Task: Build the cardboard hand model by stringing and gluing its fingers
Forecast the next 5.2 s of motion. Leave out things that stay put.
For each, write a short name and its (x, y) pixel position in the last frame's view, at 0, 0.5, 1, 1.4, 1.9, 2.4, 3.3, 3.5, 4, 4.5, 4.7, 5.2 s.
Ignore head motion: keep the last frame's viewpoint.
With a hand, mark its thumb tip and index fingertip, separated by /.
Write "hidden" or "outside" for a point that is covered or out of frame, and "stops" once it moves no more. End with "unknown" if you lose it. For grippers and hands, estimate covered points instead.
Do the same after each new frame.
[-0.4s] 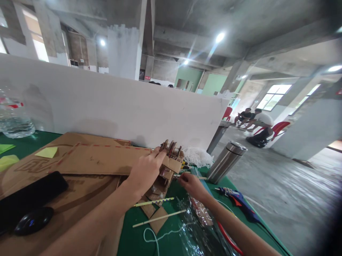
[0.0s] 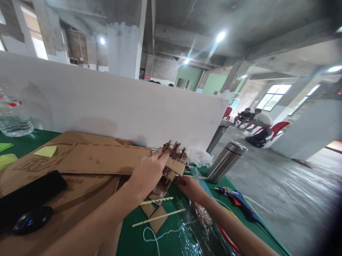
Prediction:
left hand: (158, 160)/(168, 151) (159, 162)/(169, 152) (158, 161)/(168, 151) (157, 162)/(168, 152) (156, 160)/(167, 151) (157, 160)/(168, 151) (161, 164)/(167, 150) stops
right hand: (177, 184)/(178, 186) (175, 179)/(177, 179) (179, 183)/(178, 186) (176, 181)/(176, 180) (179, 178)/(178, 181) (176, 181)/(177, 183) (187, 152)/(187, 155) (186, 153)/(185, 156) (187, 152)/(185, 155) (181, 180)/(181, 184) (177, 187)/(175, 188) (178, 181)/(176, 185)

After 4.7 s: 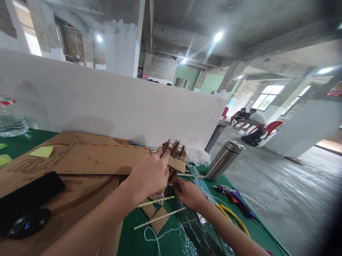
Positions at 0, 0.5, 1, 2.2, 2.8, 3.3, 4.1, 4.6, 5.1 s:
left hand: (165, 165)/(169, 151) (163, 164)/(169, 153) (161, 163)/(168, 152) (159, 160)/(167, 152) (159, 161)/(168, 152) (159, 160)/(168, 152) (159, 160)/(168, 152) (159, 160)/(168, 151) (153, 163)/(160, 151)
right hand: (177, 187)/(175, 187) (177, 181)/(176, 184) (177, 182)/(177, 187) (176, 178)/(179, 178) (176, 182)/(177, 183) (176, 181)/(179, 181) (180, 182)/(178, 185) (181, 180)/(179, 181) (213, 236)/(204, 237)

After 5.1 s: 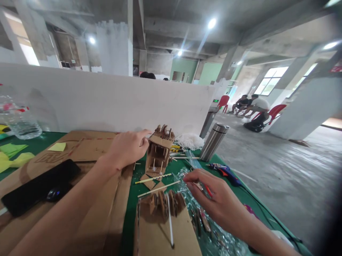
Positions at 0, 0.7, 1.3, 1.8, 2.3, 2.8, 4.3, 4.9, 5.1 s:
wide-topped cardboard model with pulley discs: (165, 226) (165, 226) (160, 241) (160, 242) (163, 248) outside outside outside outside
left hand: (144, 141)/(151, 133) (174, 197)/(170, 177) (177, 217)/(178, 188) (176, 215)/(176, 186) (178, 218)/(177, 187) (163, 182)/(173, 176) (166, 200)/(163, 186) (165, 203)/(165, 190) (164, 210)/(166, 190)
right hand: (187, 182)/(183, 185) outside/(198, 239) outside/(188, 227) outside/(181, 228) outside/(180, 231) outside/(177, 246) (216, 235)/(207, 220) (188, 218)/(177, 191) (188, 219)/(177, 192)

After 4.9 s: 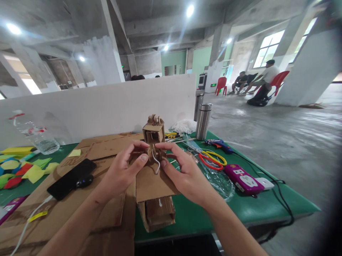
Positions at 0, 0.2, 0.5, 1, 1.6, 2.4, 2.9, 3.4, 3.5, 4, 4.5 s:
wide-topped cardboard model with pulley discs: (156, 187) (156, 188) (156, 187) (157, 186) (149, 188) (150, 186) (150, 188) (150, 188) (150, 188) (148, 186) (161, 164)
left hand: (147, 154)/(148, 149) (147, 158)/(148, 149) (149, 158)/(149, 151) (147, 152)/(150, 149) (146, 198)/(132, 147) (135, 189)/(144, 146) (136, 191)/(145, 147) (134, 191)/(147, 151) (134, 191)/(147, 151) (127, 188)/(148, 149) (160, 187)/(158, 147)
right hand: (163, 161)/(155, 148) (163, 161)/(155, 148) (163, 162)/(155, 147) (163, 143)/(146, 156) (162, 155)/(166, 170) (166, 164)/(177, 177) (167, 172)/(173, 183) (167, 179)/(167, 186) (167, 178)/(167, 185) (166, 177)/(168, 184) (164, 182)/(167, 180)

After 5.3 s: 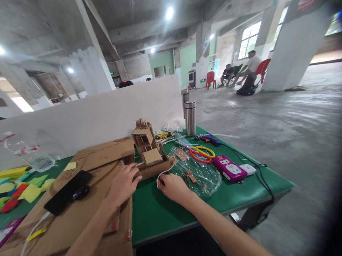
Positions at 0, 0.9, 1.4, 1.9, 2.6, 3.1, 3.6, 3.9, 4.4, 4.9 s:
wide-topped cardboard model with pulley discs: (153, 161) (145, 170) (143, 179) (137, 180) (133, 180) (132, 181) (136, 180) stops
white string: (159, 176) (158, 179) (158, 179) (164, 189) (163, 186) (151, 184) stops
left hand: (140, 175)/(140, 176) (155, 225)/(157, 198) (145, 168)/(141, 138) (142, 159)/(141, 147) (129, 158)/(135, 144) (129, 157)/(134, 145) (133, 158)/(138, 145) (134, 158)/(138, 145) (128, 154)/(128, 156) (129, 153)/(129, 153)
right hand: (160, 181)/(162, 186) (154, 188)/(153, 159) (154, 197)/(143, 167) (172, 169)/(174, 183) (166, 162)/(174, 174) (165, 160)/(166, 155) (149, 154)/(148, 154) (149, 155)/(147, 154) (148, 152)/(147, 153) (148, 151)/(147, 152)

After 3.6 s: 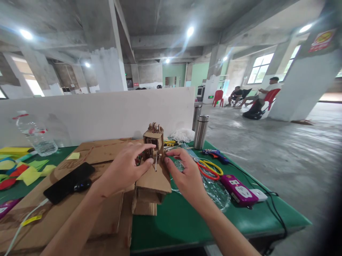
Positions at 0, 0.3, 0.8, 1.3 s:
left hand: (152, 159)/(156, 146) (152, 158)/(156, 146) (147, 154)/(145, 155) (148, 152)/(146, 152)

